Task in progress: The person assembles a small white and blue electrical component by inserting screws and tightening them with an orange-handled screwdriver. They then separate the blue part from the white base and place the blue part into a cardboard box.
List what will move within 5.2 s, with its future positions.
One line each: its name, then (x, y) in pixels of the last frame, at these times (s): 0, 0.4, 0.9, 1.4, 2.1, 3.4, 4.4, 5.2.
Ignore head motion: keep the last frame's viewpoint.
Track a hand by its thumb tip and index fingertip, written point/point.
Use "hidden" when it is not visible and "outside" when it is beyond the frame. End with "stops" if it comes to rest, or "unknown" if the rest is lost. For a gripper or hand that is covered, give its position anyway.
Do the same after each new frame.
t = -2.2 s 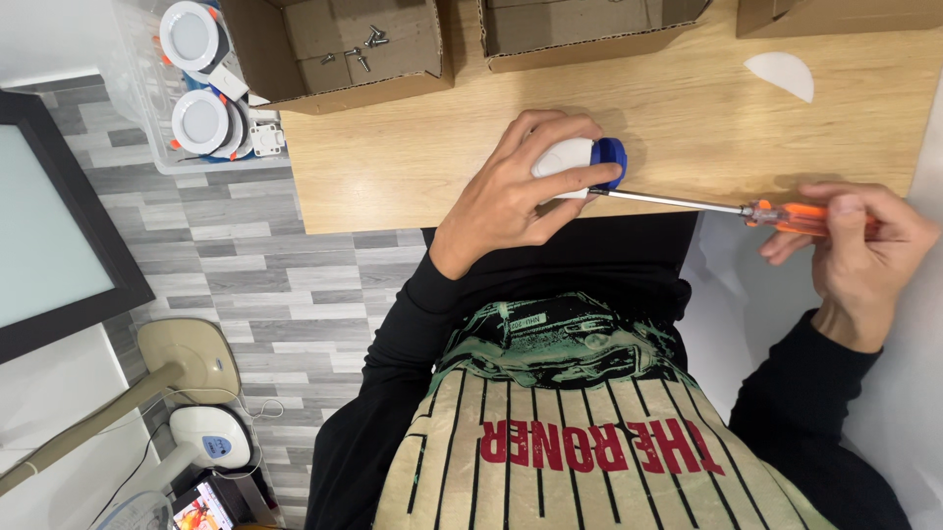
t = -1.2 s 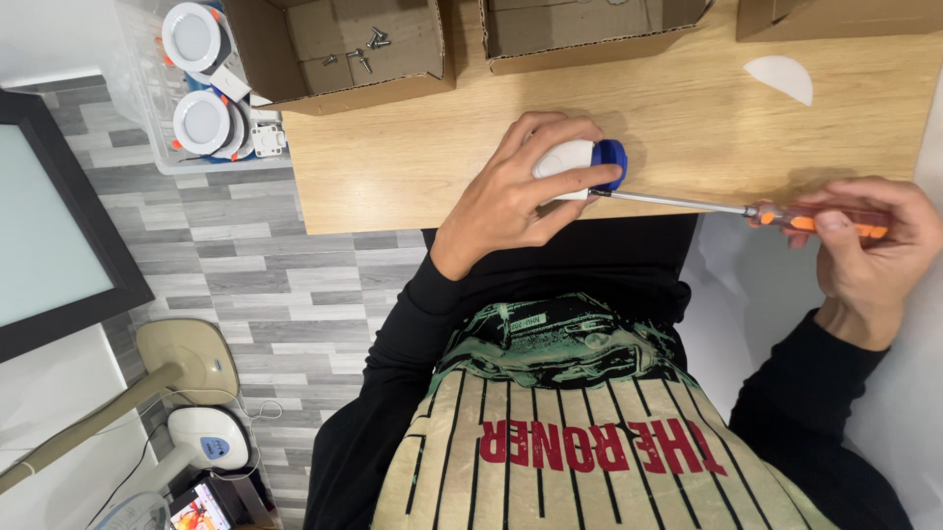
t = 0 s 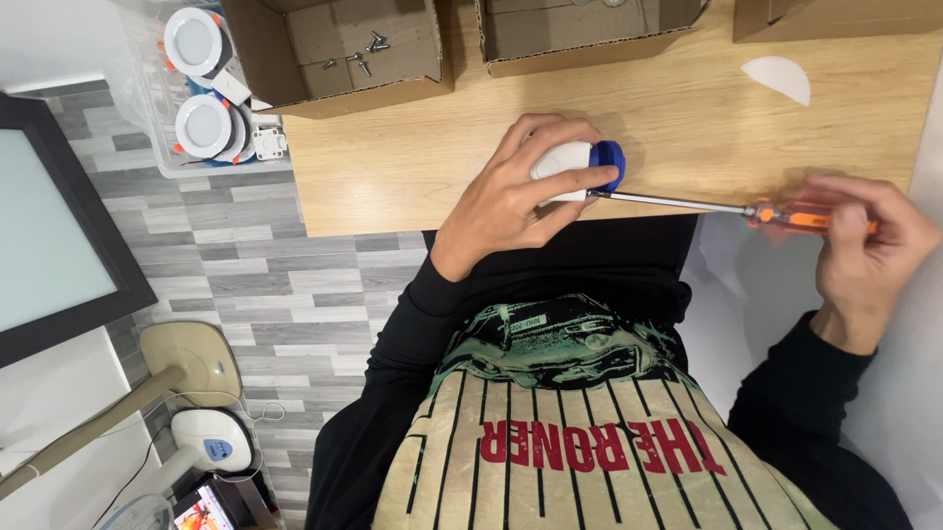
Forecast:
orange-handled screwdriver: (748, 211) (749, 208) (746, 213) (747, 207) (745, 205) (747, 206) (782, 206) (852, 221)
blue socket cover with black insert: (609, 163) (609, 164) (607, 163) (607, 162) (608, 164) (606, 163) (596, 184) (620, 186)
white socket base: (563, 171) (564, 171) (561, 170) (561, 170) (562, 170) (562, 168) (558, 188) (578, 183)
small metal screw: (592, 194) (593, 195) (591, 194) (589, 193) (589, 192) (588, 184) (596, 192) (401, 91)
left hand: (588, 187)/(614, 171) (589, 188)/(615, 172) (588, 195)/(613, 174) (585, 193)/(612, 176) (585, 193)/(612, 176) (591, 190)/(612, 174) (593, 196)/(592, 189) (409, 99)/(390, 90)
right hand: (841, 193)/(816, 180) (806, 219)/(833, 200) (825, 193)/(831, 190) (788, 229)/(837, 203) (791, 226)/(828, 200) (798, 230)/(828, 213) (833, 238)/(869, 244) (868, 251)/(853, 222)

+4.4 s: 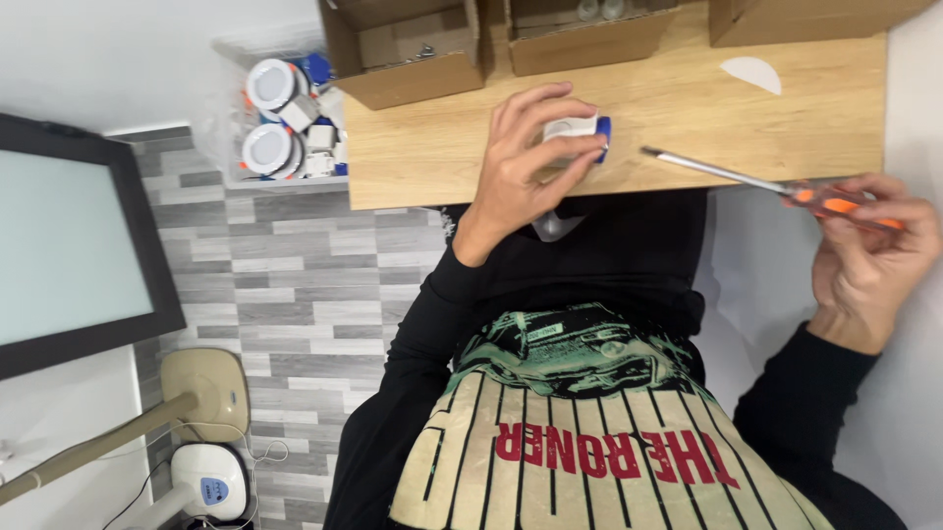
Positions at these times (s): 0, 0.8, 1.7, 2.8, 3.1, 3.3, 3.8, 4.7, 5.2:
orange-handled screwdriver: (778, 188) (849, 211) (787, 176) (761, 180) (760, 180) (760, 178) (756, 173) (755, 177) (747, 193)
blue socket cover with black insert: (603, 135) (623, 136) (607, 104) stops
white socket base: (570, 138) (587, 133) (577, 111) (573, 112) stops
small metal screw: (604, 149) (448, 44) hidden hidden hidden hidden hidden hidden hidden
small metal screw: hidden hidden hidden (599, 145) (598, 146) (597, 146) (601, 180) stops
left hand: (601, 155)/(600, 144) (453, 52)/(440, 41) (596, 141)/(586, 100) (607, 144)/(604, 127) (607, 144)/(606, 126) stops
right hand: (828, 214)/(862, 218) (868, 238)/(850, 212) (903, 170)/(903, 161) (871, 167)/(867, 166) (867, 162)/(864, 161) (864, 158)/(862, 159) (856, 150)/(852, 155) (861, 150)/(848, 158) (840, 162)/(824, 206)

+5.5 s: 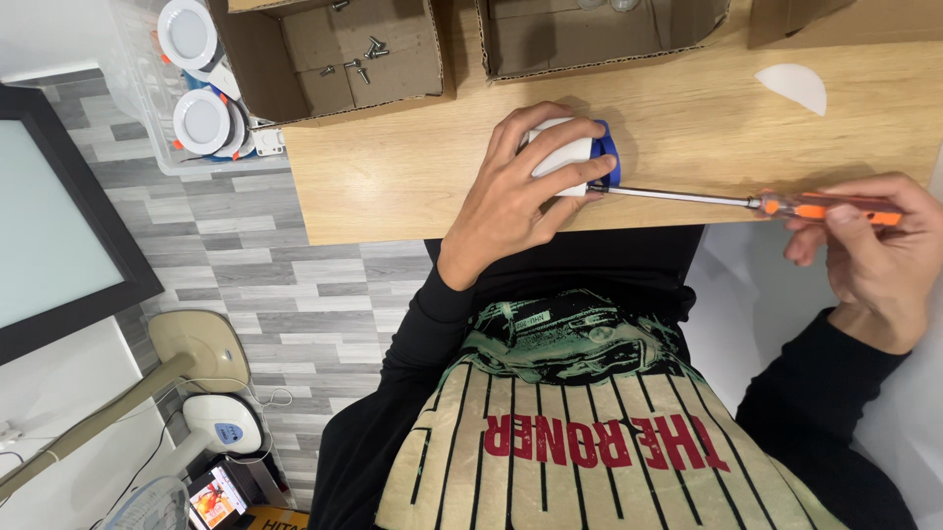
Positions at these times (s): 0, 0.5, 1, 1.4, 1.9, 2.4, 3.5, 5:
right hand: (833, 204)/(828, 197) (806, 233)/(841, 218) (825, 215)/(834, 202) (839, 222)/(833, 184) (829, 208)/(867, 191) (841, 189)/(843, 180) (816, 225)/(854, 207) (802, 229)/(842, 214)

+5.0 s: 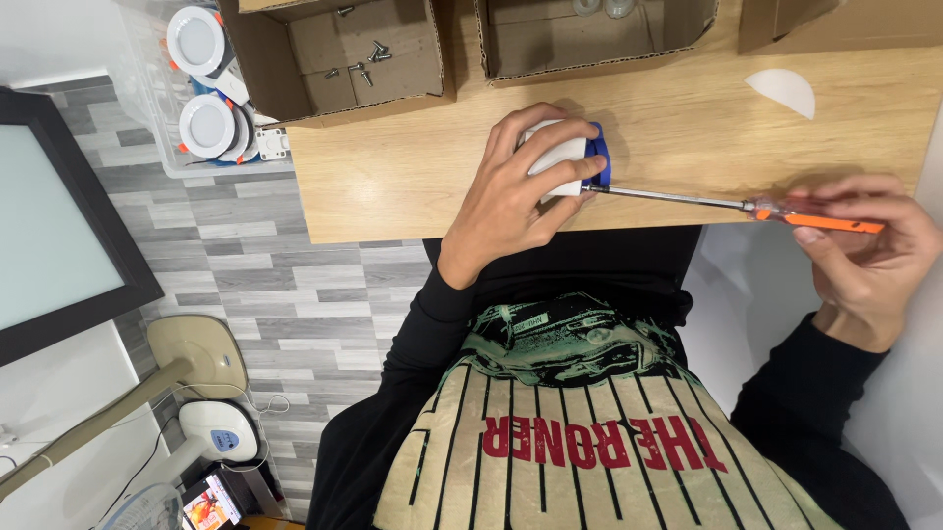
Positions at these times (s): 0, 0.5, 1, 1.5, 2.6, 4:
orange-handled screwdriver: (743, 206) (743, 206) (741, 205) (754, 209) (755, 153) (689, 115)
blue socket cover with black insert: (598, 156) (598, 156) (597, 156) (594, 157) (592, 187) (575, 190)
white socket base: (556, 158) (555, 158) (553, 156) (552, 157) (550, 185) hidden
left hand: (594, 186)/(601, 167) (581, 189)/(598, 169) (575, 183)/(597, 167) (589, 182)/(595, 168) (450, 133)/(425, 129) (599, 213)/(598, 167)
right hand: (794, 231)/(832, 215) (807, 218)/(829, 204) (815, 203)/(800, 189) (803, 230)/(831, 217) (799, 173)/(827, 166) (727, 134)/(746, 123)

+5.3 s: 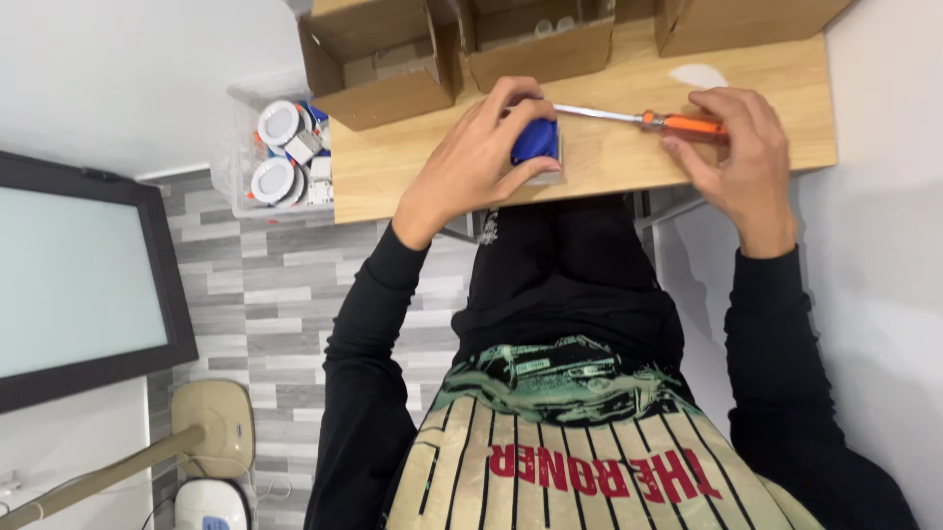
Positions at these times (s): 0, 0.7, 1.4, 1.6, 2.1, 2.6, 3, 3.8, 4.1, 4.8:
orange-handled screwdriver: (637, 118) (628, 122) outside outside outside outside outside outside outside outside
blue socket cover with black insert: (533, 138) outside outside outside outside outside outside outside outside outside
white socket base: (547, 172) (531, 147) stops
left hand: (562, 166)/(549, 115) outside outside outside outside outside outside outside outside outside
right hand: (668, 140)/(693, 100) (614, 122)/(614, 118) outside outside outside outside outside outside outside outside

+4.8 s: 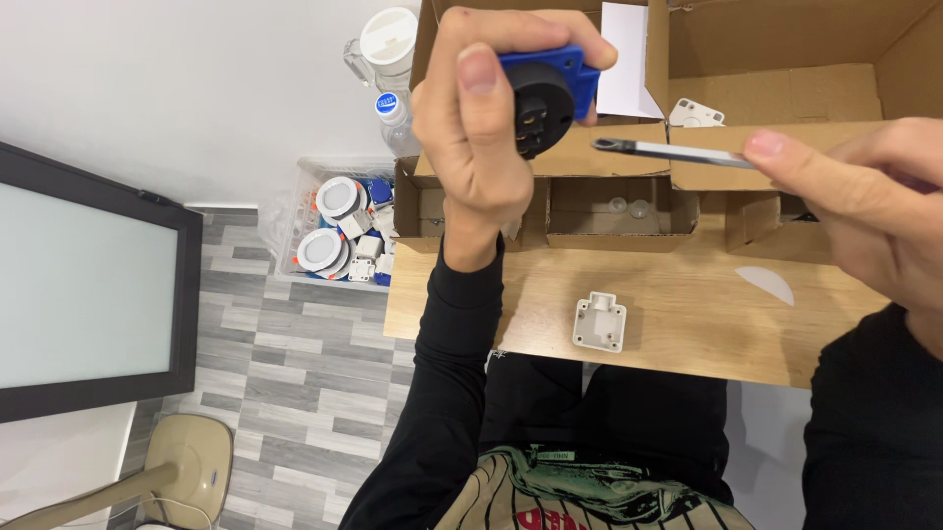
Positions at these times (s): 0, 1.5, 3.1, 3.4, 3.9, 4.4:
orange-handled screwdriver: (781, 165) (744, 149) outside (878, 161) (758, 207) (775, 222)
blue socket cover with black insert: (541, 97) (570, 91) (674, 117) (704, 100) (723, 87) (718, 117)
left hand: (489, 55)/(550, 47) (517, 61)/(602, 46) (715, 195)/(704, 29) (733, 163)/(730, 10) (671, 150)/outside (680, 78)/(769, 9)
right hand: (800, 150)/(762, 133) (740, 128)/(716, 124) (937, 75)/outside (762, 154)/(864, 36) (684, 155)/(782, 44) (679, 189)/(757, 75)

